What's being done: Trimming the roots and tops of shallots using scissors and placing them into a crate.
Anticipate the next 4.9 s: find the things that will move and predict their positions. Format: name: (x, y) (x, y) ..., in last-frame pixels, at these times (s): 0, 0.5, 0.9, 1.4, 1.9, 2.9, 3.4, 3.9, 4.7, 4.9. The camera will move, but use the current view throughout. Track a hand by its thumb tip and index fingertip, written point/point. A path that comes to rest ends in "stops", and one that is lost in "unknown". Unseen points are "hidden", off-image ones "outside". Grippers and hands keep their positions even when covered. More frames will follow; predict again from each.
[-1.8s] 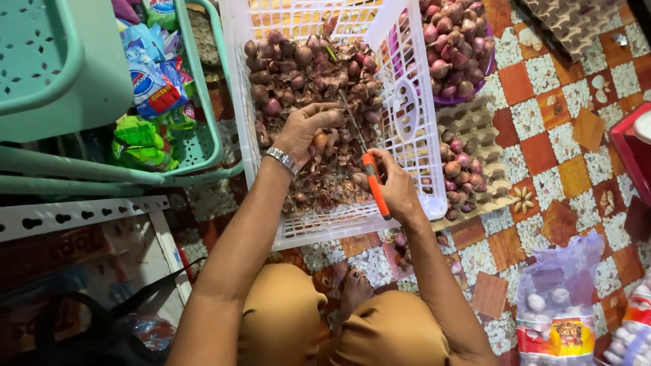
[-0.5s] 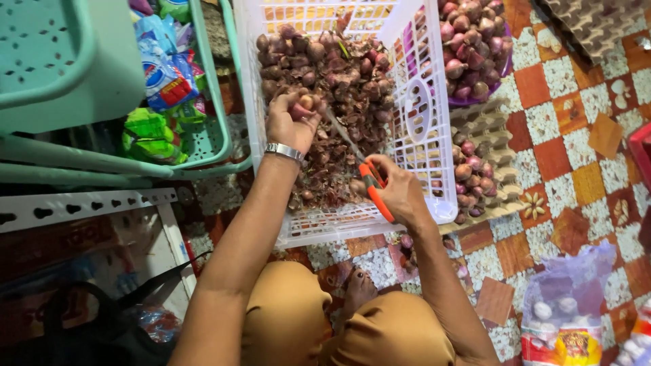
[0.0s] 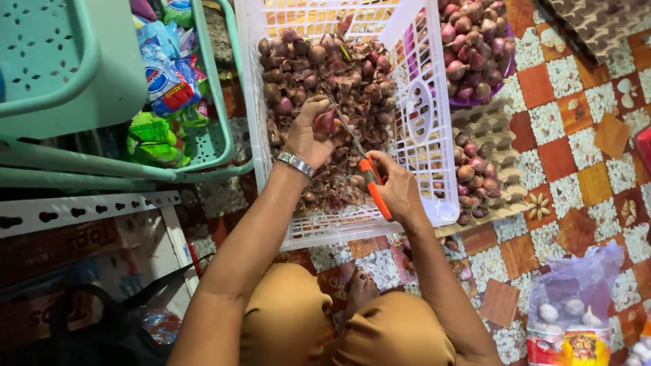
orange-handled scissors: (364, 161) (371, 161) (372, 162) (368, 160) (368, 159) (364, 162) (366, 163) (378, 151) (366, 158) (365, 157)
handful of reddish shallots: (325, 123) (331, 120) (330, 119) (319, 118) (327, 126) (322, 113) (323, 117) (320, 114) (312, 102) (311, 100)
left hand: (326, 103)/(320, 100) (336, 106)/(327, 98) (331, 104)/(324, 103) (316, 94)/(308, 99) (329, 100)/(317, 104) (333, 122)/(335, 107) (329, 122)/(332, 105) (320, 94)/(324, 94) (327, 90)/(319, 97) (324, 87)/(317, 98)
right hand: (350, 183)/(364, 158) (359, 181)/(367, 159) (358, 182)/(366, 163) (351, 181)/(369, 157) (351, 176)/(373, 156) (355, 182)/(369, 158) (368, 179)/(372, 155) (357, 174)/(370, 148) (350, 176)/(365, 156) (349, 179)/(359, 158)

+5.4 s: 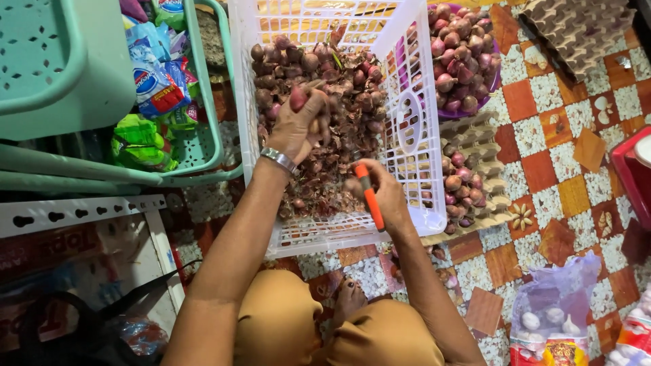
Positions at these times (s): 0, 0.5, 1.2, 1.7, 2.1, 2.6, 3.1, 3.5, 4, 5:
orange-handled scissors: (359, 168) (362, 167) (379, 153) (379, 142) (492, 116) (602, 179) (609, 204) (496, 160) (410, 152) (420, 153)
handful of reddish shallots: (302, 102) (311, 104) (308, 106) (348, 146) (443, 256) (474, 162) hidden hidden hidden hidden
left hand: (322, 91)/(317, 90) (329, 111)/(324, 104) (329, 118)/(325, 104) (359, 164)/(353, 157) (452, 276)/(454, 259) (480, 180)/(466, 153) (468, 186)/(457, 192) (281, 165)/(278, 145) (329, 160)/(323, 155) (290, 167)/(310, 179)
right hand: (343, 184)/(357, 165) (346, 186)/(366, 165) (359, 169)/(379, 149) (371, 167)/(385, 137) (475, 141)/(495, 107) (573, 198)/(604, 171) (582, 185)/(578, 170) (471, 176)/(493, 142) (393, 164)/(410, 144) (400, 168)/(417, 149)

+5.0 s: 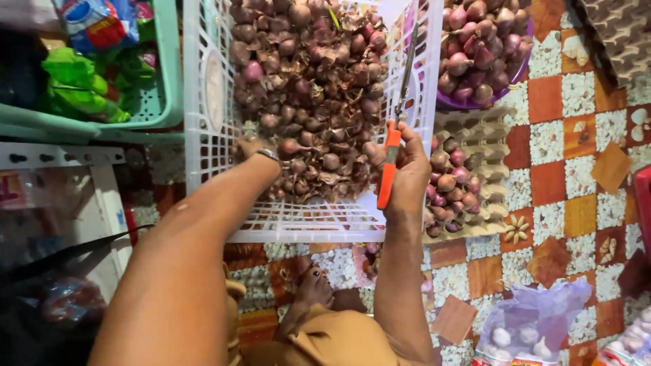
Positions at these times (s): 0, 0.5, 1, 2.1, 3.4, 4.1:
orange-handled scissors: (395, 130) (388, 132) (384, 133) (379, 139) (352, 135) (359, 137)
handful of brownish shallots: hidden hidden hidden (303, 74) (317, 89) (321, 89)
left hand: (268, 127)/(290, 144) (315, 137)/(307, 119) (297, 68)/(300, 65) (319, 60)/(322, 48) (325, 71)/(333, 61) (335, 78)/(336, 80)
right hand: (366, 145)/(393, 124) (357, 146)/(387, 124) (358, 150)/(382, 125) (349, 146)/(380, 128) (325, 156)/(354, 132) (340, 155)/(357, 139)

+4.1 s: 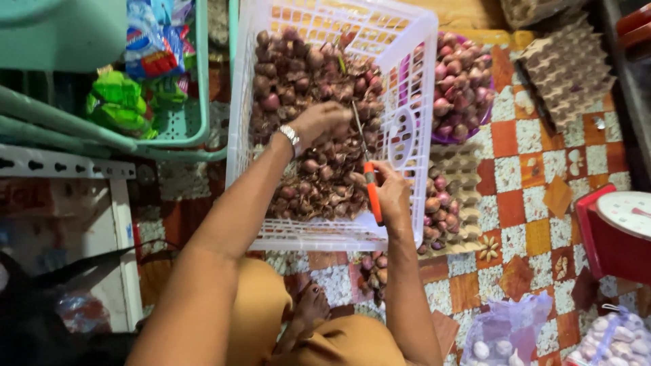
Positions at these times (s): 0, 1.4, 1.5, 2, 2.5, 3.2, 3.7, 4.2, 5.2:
orange-handled scissors: (367, 164) (368, 156) (372, 156) (439, 159) (575, 238) (356, 180) (363, 191) stops
handful of brownish shallots: (336, 124) (323, 118) (329, 123) (339, 116) (502, 202) (361, 128) (344, 129) (392, 141) (383, 138)
left hand: (349, 116)/(348, 117) (326, 91)/(330, 97) (335, 100)/(340, 105) (352, 98)/(356, 99) (518, 185)/(513, 193) (366, 81)/(369, 97) (327, 84)/(327, 92) (398, 127)/(383, 127) (373, 117)/(379, 131)
right hand: (352, 178)/(365, 166) (343, 178)/(363, 162) (347, 175)/(367, 159) (386, 170)/(407, 153) (530, 232)/(526, 222) (345, 178)/(336, 171) (343, 145)/(350, 122) (424, 114)/(398, 141) (400, 126)/(389, 126)

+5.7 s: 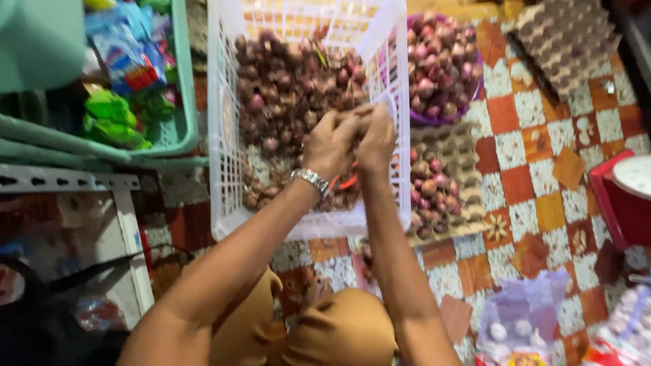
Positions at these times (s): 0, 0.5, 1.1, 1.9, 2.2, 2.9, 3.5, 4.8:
handful of brownish shallots: (362, 124) (378, 144) (371, 129) (362, 119) (348, 117) (341, 125) (344, 125) (351, 115)
left hand: (352, 124)/(349, 125) (364, 127)/(365, 116) (362, 130)/(367, 105) (375, 128)/(370, 115) (361, 138)/(353, 112) (353, 138)/(341, 120) (360, 143)/(347, 117) (340, 94)/(343, 100)
right hand: (359, 117)/(343, 119) (392, 124)/(383, 120) (388, 127)/(383, 110) (379, 104)/(384, 106) (363, 118)/(364, 102) (346, 119)/(349, 117) (362, 122)/(363, 123) (334, 124)/(355, 94)

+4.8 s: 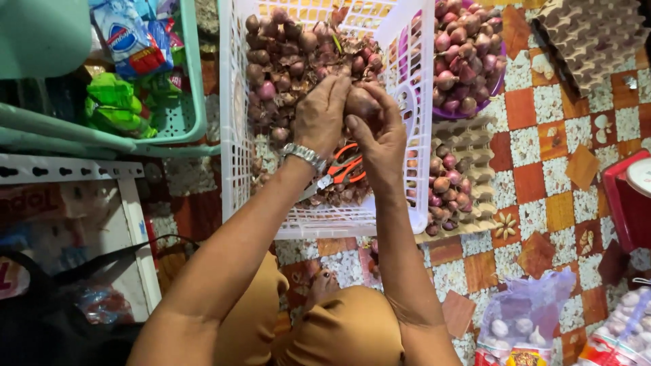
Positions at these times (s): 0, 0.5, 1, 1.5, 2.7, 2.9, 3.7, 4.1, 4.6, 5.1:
handful of brownish shallots: (359, 103) (379, 112) (376, 120) (369, 121) (362, 114) (362, 124) (518, 158) (467, 169) hidden hidden
left hand: (348, 79)/(349, 85) (371, 117)/(374, 98) (346, 83)/(347, 92) (359, 92)/(362, 100) (376, 115)/(356, 96) (362, 101)/(351, 89) (410, 140)/(422, 91) (305, 133)/(305, 121) (309, 157)/(311, 153) (324, 173)/(328, 166)
right hand: (341, 114)/(366, 80) (361, 124)/(393, 105) (381, 124)/(386, 100) (378, 122)/(387, 109) (405, 108)/(386, 117) (419, 118)/(411, 109) (495, 143)/(508, 141) (461, 161)/(469, 163) (466, 174)/(474, 165) (346, 147)/(346, 134)

